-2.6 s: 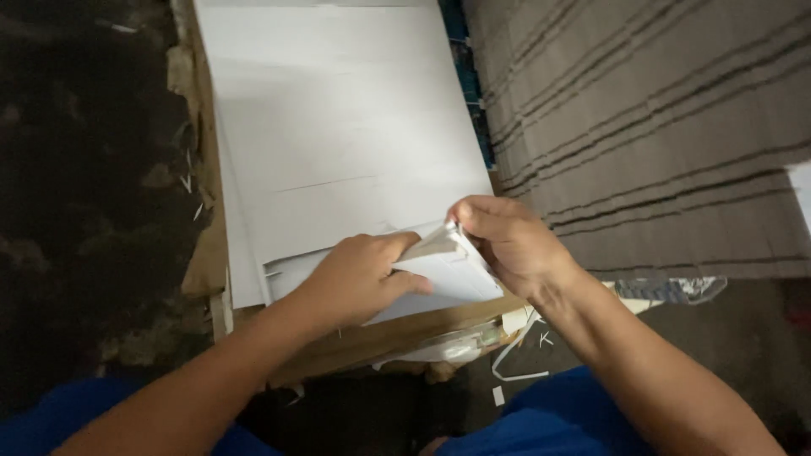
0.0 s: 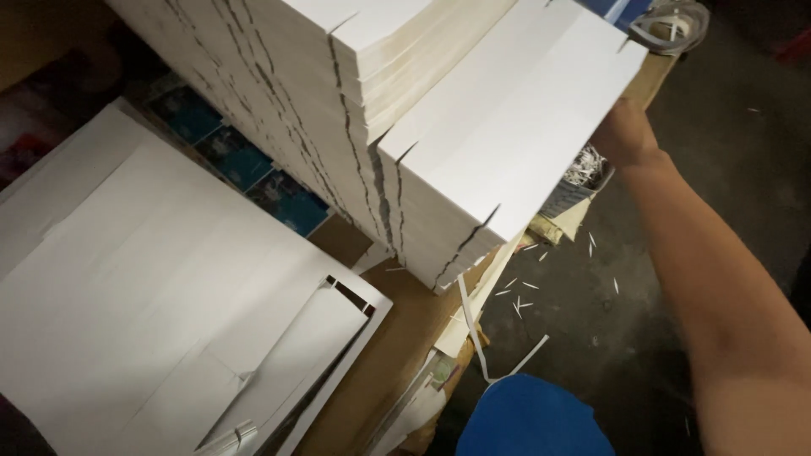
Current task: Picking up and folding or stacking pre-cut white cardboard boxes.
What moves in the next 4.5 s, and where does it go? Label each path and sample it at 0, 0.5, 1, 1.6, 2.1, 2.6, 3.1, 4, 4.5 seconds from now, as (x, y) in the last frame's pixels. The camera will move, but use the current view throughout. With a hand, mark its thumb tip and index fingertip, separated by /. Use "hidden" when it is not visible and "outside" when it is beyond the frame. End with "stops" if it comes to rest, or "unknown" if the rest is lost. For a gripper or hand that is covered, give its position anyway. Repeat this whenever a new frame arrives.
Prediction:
bundle of white slotted cardboard blanks: hidden outside (205, 397) (198, 328) (193, 358) (579, 170) (557, 124) (508, 131) (555, 114)
right hand: (573, 116)/(569, 93) (613, 194)/(589, 181) unknown

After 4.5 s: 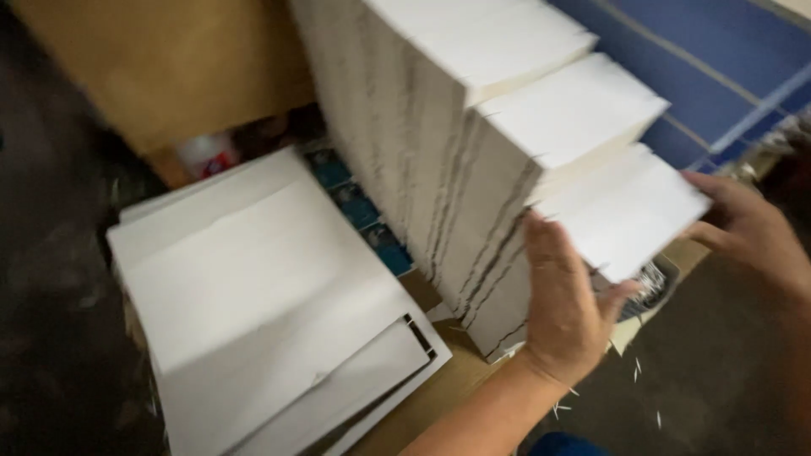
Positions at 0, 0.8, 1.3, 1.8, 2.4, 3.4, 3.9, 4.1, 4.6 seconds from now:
bundle of white slotted cardboard blanks: (623, 213) hidden hidden hidden hidden (577, 195) stops
large white die-cut cardboard sheets: (260, 310) (261, 279) (273, 265) (271, 284) (259, 280) (254, 277) (260, 270) (264, 271) (250, 262)
left hand: (637, 297)/(554, 231) (180, 374)/(183, 388) (191, 369)/(190, 382) (185, 375)/(178, 389) (183, 374)/(183, 381) (345, 299)/(357, 292) (347, 299)/(362, 291) (350, 297)/(361, 287) (344, 293)/(360, 285)
right hand: (683, 232)/(698, 178) (300, 400)/(317, 391) (312, 349)/(321, 353) (391, 249)/(388, 259) (375, 243)/(386, 250) (372, 236)/(378, 261) (374, 233)/(384, 260) (379, 233)/(375, 257) (371, 230)/(386, 263)

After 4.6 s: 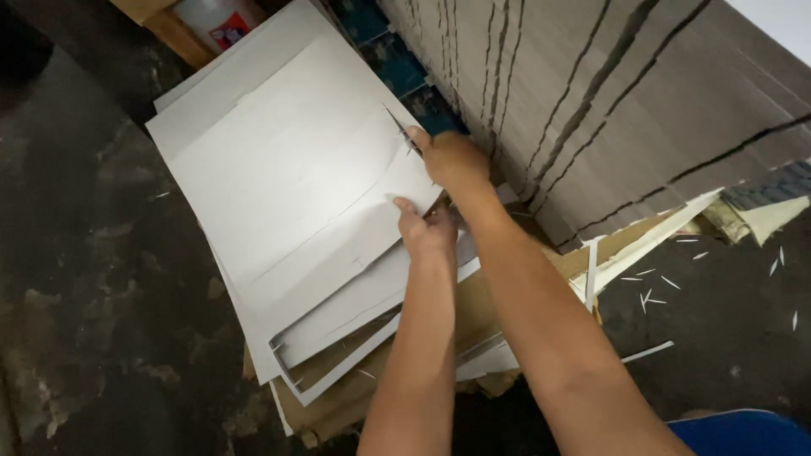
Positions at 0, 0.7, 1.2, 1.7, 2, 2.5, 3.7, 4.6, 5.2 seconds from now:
bundle of white slotted cardboard blanks: (387, 213) (392, 197) (377, 211) (382, 207) (385, 210) (380, 208) (396, 147) (263, 243) (280, 250)
large white die-cut cardboard sheets: (291, 177) (293, 175) (279, 182) (292, 171) (255, 180) stops
left hand: (395, 202)/(413, 191) (394, 201)/(399, 188) (388, 208)/(404, 193) (380, 204)/(391, 192) (381, 204)/(409, 191) (344, 242)/(325, 217) (330, 256)/(309, 232) (239, 268)/(229, 259) (276, 261)/(255, 241)
right hand: (414, 126)/(438, 164) (418, 134)/(428, 162) (403, 139)/(423, 163) (428, 128)/(442, 144) (431, 124)/(439, 148) (390, 189)/(417, 167) (427, 124)/(443, 98) (294, 245)/(297, 196) (292, 264)/(289, 228)

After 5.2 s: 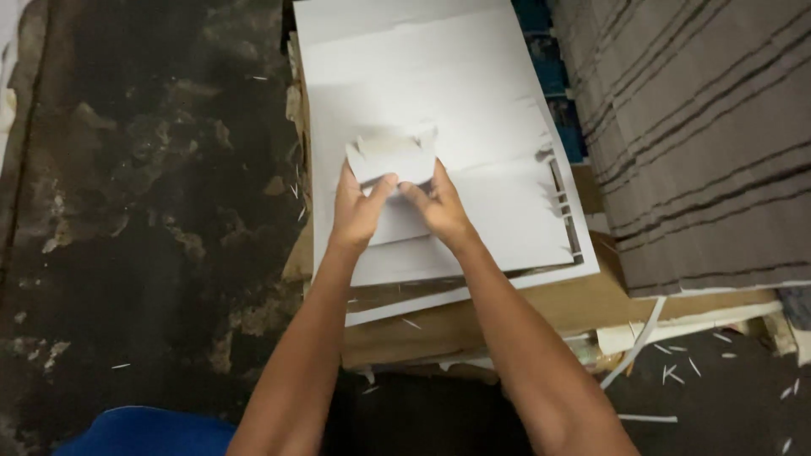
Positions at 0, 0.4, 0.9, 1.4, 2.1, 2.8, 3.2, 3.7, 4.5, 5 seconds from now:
bundle of white slotted cardboard blanks: (393, 165) (395, 157) (410, 170) (424, 169) (430, 204) (438, 213) (413, 183) (448, 155) (565, 177) (655, 173)
left hand: (391, 172)/(375, 144) (395, 176)/(385, 151) (404, 180)/(398, 153) (413, 181)/(404, 161) (412, 212)/(403, 191) (417, 219)/(407, 195) (398, 193)/(391, 169) (445, 168)/(440, 133) (555, 184)/(553, 166) (649, 163)/(632, 144)
right hand: (399, 183)/(409, 149) (420, 165)/(428, 129) (465, 113)/(457, 112) (485, 127)/(478, 125) (491, 150)/(477, 139) (470, 145)/(472, 167) (531, 135)/(504, 138) outside (741, 293)/(730, 249) (717, 224)/(713, 208)

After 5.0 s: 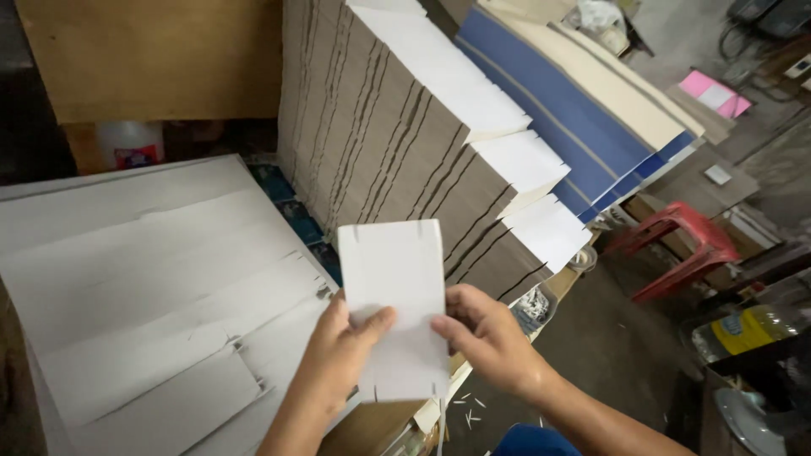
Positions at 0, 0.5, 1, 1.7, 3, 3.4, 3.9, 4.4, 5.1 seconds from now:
bundle of white slotted cardboard blanks: (395, 308) (576, 130) (542, 157) (539, 150) stops
bundle of white slotted cardboard blanks: (177, 408) (177, 408) (177, 408) hidden (161, 412) (32, 435) (168, 402) (253, 353) (190, 379)
left hand: (388, 304)/(378, 289) (306, 271)/(340, 270) (284, 269)/(317, 275) (222, 281)/(200, 278) (47, 431)/(82, 448) (105, 428)/(104, 444) (44, 432)/(82, 424) (60, 431)/(95, 453) (181, 388)/(184, 368)
right hand: (436, 326)/(432, 313) (598, 153)/(585, 155) (580, 170)/(565, 184) (520, 230)/(531, 206) (189, 340)/(217, 349) (109, 438)/(121, 423) (220, 345)/(234, 352) (280, 308)/(297, 311) (256, 362)/(231, 308)

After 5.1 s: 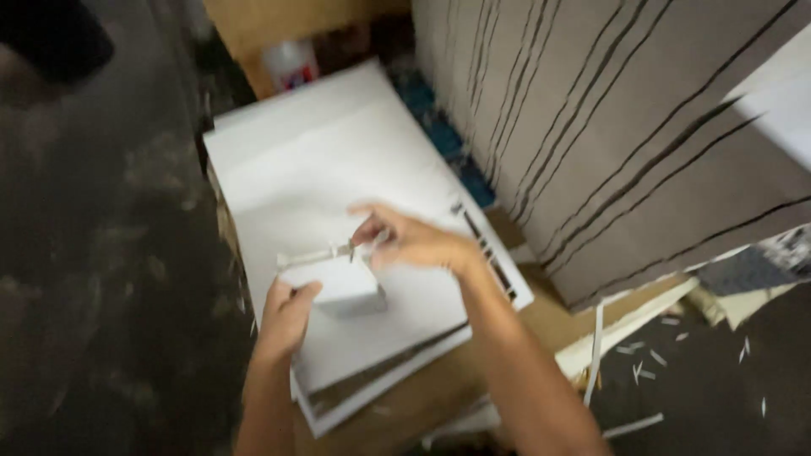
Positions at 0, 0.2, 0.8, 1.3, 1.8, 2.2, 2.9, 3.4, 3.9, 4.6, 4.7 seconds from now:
bundle of white slotted cardboard blanks: (329, 279) (328, 266) (337, 274) (339, 278) (342, 284) (345, 286) (344, 308) (348, 311) (374, 293) (372, 275) (367, 279)
left hand: (319, 284)/(321, 269) (323, 280)/(324, 264) (332, 280)/(328, 262) (332, 269)/(327, 257) (334, 275)/(332, 258) (335, 282)/(333, 260) (342, 298)/(341, 286) (347, 305)/(341, 289) (356, 308)/(358, 283) (362, 280)/(364, 261) (368, 276)/(366, 261)
right hand: (363, 274)/(346, 223) (342, 293)/(335, 256) (342, 264)/(346, 240) (357, 230)/(350, 216) (390, 208)/(373, 228) (376, 219)/(383, 239) (349, 242)/(352, 260) (354, 248)/(367, 263) (368, 242)/(376, 254) (430, 229)/(424, 238) (480, 270)/(481, 284)

